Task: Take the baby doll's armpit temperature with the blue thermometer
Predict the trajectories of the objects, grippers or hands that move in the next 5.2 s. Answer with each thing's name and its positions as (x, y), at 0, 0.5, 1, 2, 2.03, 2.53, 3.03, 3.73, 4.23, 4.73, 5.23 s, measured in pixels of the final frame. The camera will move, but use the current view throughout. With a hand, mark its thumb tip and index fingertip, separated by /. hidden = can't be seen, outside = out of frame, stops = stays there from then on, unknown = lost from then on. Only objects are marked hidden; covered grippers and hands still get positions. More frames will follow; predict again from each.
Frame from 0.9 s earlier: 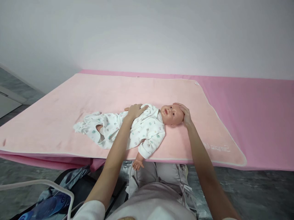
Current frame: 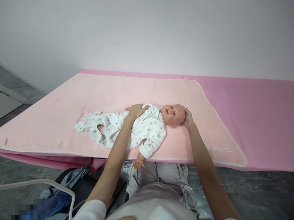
blue thermometer: hidden hidden hidden hidden hidden hidden hidden hidden hidden (148, 112) (158, 117)
left hand: (149, 106)/(145, 110) (149, 106)/(145, 110) (149, 106)/(145, 110) (149, 106)/(145, 110) (149, 106)/(145, 110) (149, 106)/(144, 110) (148, 111)/(147, 105) (148, 115)/(149, 116) (141, 108)/(142, 112) (144, 110)/(143, 114) (145, 119)/(145, 114)
right hand: (182, 106)/(176, 106) (182, 104)/(180, 102) (180, 106)/(176, 106) (182, 108)/(177, 106) (183, 108)/(177, 106) (180, 107)/(178, 106) (181, 107)/(178, 108) (156, 121)/(151, 117) (154, 125)/(149, 124) (153, 111)/(149, 111) (179, 117)/(180, 114)

